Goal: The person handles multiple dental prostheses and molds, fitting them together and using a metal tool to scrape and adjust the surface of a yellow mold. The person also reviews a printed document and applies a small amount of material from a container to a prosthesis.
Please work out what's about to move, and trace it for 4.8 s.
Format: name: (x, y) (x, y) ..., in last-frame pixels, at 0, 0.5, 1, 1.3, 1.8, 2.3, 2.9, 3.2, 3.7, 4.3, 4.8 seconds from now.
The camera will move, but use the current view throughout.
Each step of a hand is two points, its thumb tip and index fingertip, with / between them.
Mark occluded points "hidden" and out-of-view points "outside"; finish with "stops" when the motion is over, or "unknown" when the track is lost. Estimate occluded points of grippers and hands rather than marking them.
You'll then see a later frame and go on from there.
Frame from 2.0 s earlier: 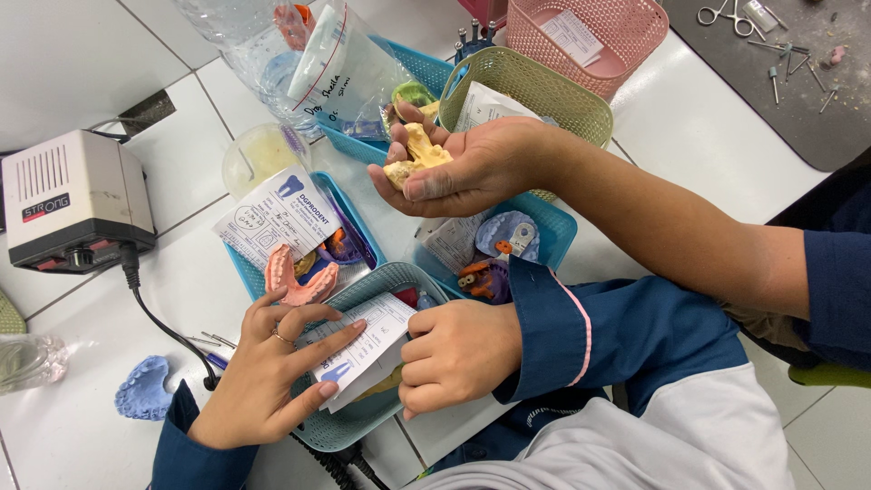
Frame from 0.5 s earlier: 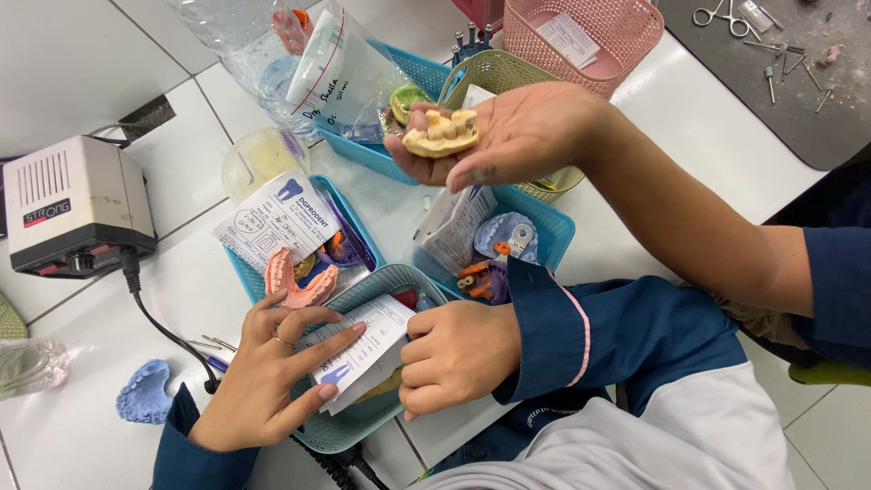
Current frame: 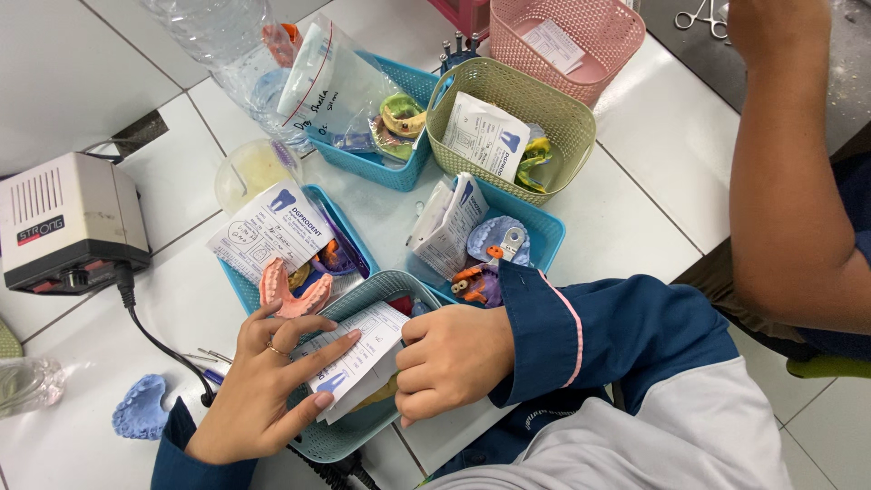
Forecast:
folded white printed form: (358, 358) (356, 367) (351, 362) (342, 356) stops
left hand: (330, 397)/(353, 339) (322, 401)/(343, 350) (331, 392)/(342, 349) (317, 370)/(325, 349) (318, 368)/(324, 353) (310, 369)/(317, 353) (301, 368)/(315, 353) (306, 367)/(315, 354) (317, 368)/(322, 352) (310, 366)/(317, 353) (309, 366)/(317, 353)
right hand: (406, 428)/(410, 397) (401, 437)/(409, 408) (407, 435)/(408, 408) (408, 410)/(403, 404) (406, 407)/(404, 401) stops

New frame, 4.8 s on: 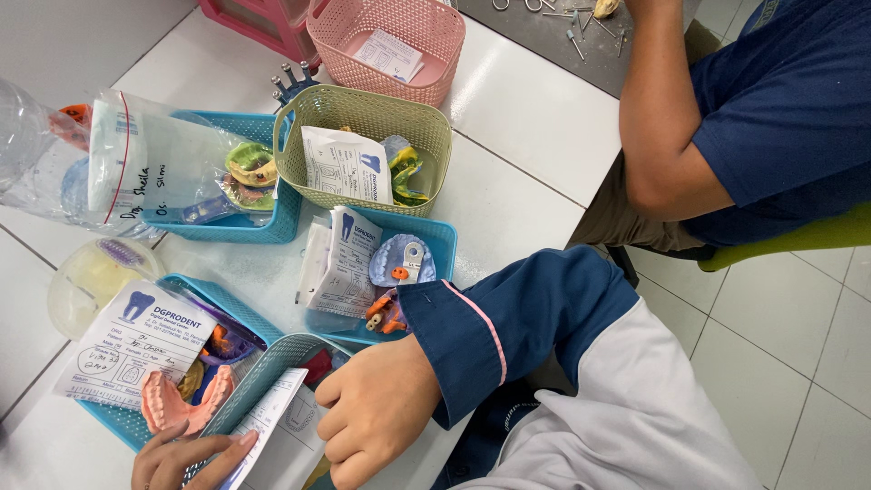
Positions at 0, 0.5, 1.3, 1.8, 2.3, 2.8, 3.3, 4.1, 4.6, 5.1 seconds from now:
folded white printed form: (280, 434) (280, 434) (279, 433) (280, 434) (279, 435) (279, 435) (278, 438) (257, 438) (243, 444) (178, 452)
left hand: (246, 461)/(251, 442) (245, 462)/(251, 442) (248, 460)/(250, 442) (247, 461)/(251, 444) (247, 463)/(251, 445) (246, 464)/(250, 445) (242, 465)/(248, 448) (231, 487)/(221, 421) (220, 475)/(198, 429) outside
right hand: (347, 466)/(346, 463) (348, 466)/(347, 463) (345, 466)/(344, 463) (346, 469)/(343, 467) (345, 468)/(343, 466) (345, 467)/(343, 467) (346, 470)/(345, 467) (340, 470)/(321, 451) (307, 400)/(267, 389) (298, 397)/(268, 403)

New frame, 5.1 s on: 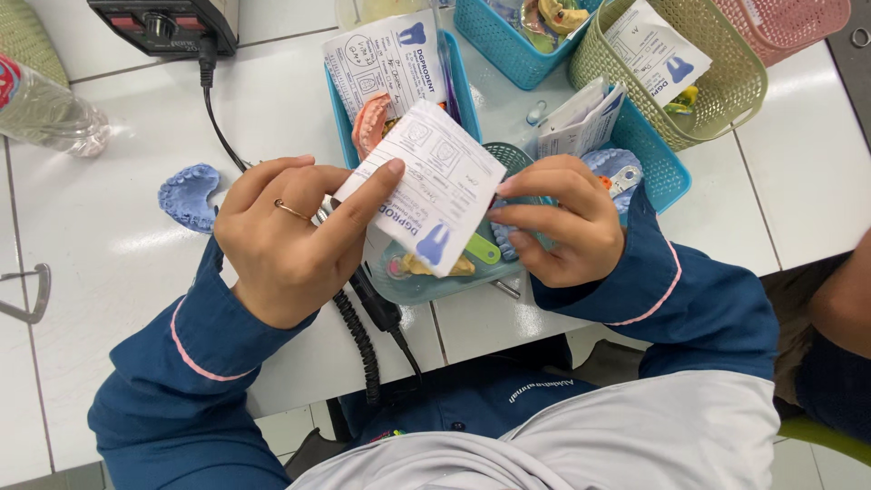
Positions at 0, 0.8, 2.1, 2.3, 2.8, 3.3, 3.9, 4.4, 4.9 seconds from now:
folded white printed form: (425, 186) (428, 187) (454, 169) (452, 171) (457, 172) (446, 185) (421, 200) (427, 196) (440, 202)
green and pink dental impression tray: (472, 244) (470, 228) (511, 190) (520, 185) (512, 189) (504, 197) (468, 153) (460, 153) (461, 148)
yellow plaster dental cast: (435, 265) (435, 265) (435, 265) (435, 265) (435, 265) (435, 265) (435, 265) (450, 275) (519, 224)
left hand: (372, 197)/(391, 166) (378, 223)/(413, 191) (422, 237)/(435, 198) (427, 235)/(438, 193) (446, 241)/(449, 187) (435, 206)/(429, 202) (414, 190)/(412, 194) (408, 189)/(406, 192) (416, 188)/(410, 195)
right hand: (509, 228)/(498, 210) (484, 210)/(480, 205) (505, 222)/(492, 154) (504, 223)/(516, 127) (481, 228)/(509, 126) (489, 228)/(515, 153) (483, 267)/(465, 247) (473, 274)/(454, 246) (524, 215)/(570, 173)

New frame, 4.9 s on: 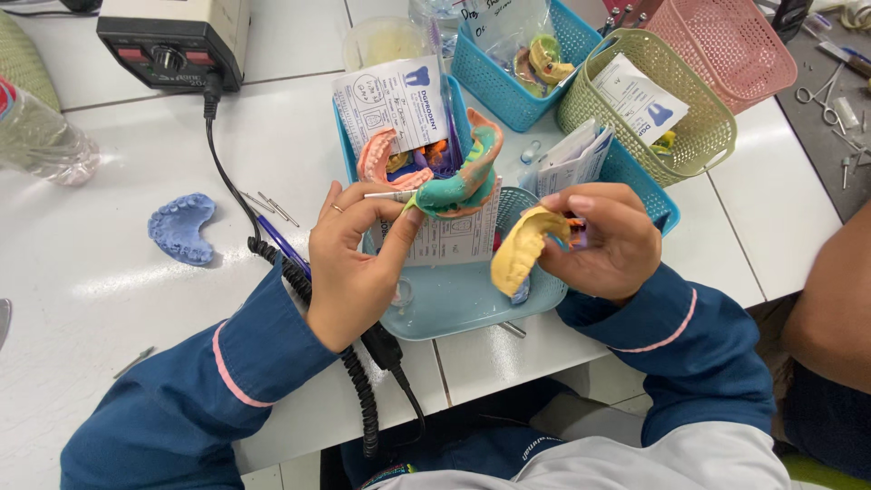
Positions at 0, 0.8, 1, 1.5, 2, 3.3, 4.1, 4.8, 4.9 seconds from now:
folded white printed form: (442, 229) (446, 234) (441, 226) (442, 225) (438, 223) (428, 219) (434, 236) (441, 250) (441, 250)
green and pink dental impression tray: (463, 177) (471, 190) (460, 182) (463, 182) (475, 189) (458, 179) (474, 187) (479, 213) (480, 211)
yellow plaster dental cast: (525, 246) (591, 208) (596, 207) (600, 202) (601, 204) hidden (464, 288) stops
small clear round container: (400, 294) (400, 294) (400, 294) (400, 294) hidden hidden (479, 256) (497, 270) (501, 268)
left hand: (419, 214)/(412, 221) (422, 227)/(420, 234) (413, 220)/(411, 226) (415, 219)/(413, 224) (418, 226)/(417, 226) (412, 216)/(413, 219) (425, 221)/(422, 229) (428, 240)/(426, 243) (428, 240)/(427, 242)
right hand: (525, 240)/(574, 195) (586, 208)/(595, 158) (586, 204)/(592, 161) (587, 208)/(597, 167) (592, 202)/(600, 171) (432, 302)/(416, 279) (482, 276)/(478, 234) (497, 272)/(503, 255) (494, 278)/(507, 250)

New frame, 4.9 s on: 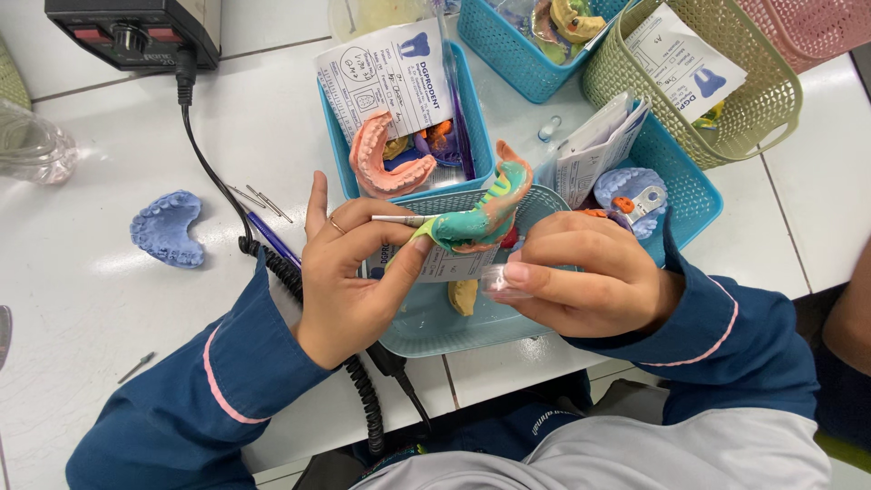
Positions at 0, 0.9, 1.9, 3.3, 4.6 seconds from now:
small clear round container: (504, 282) (592, 289) (577, 254) (531, 311) (556, 232)
right hand: (497, 289)/(508, 271) (582, 310)/(564, 245) (630, 260)/(539, 249) (534, 313)/(531, 303) (583, 206)/(551, 238)

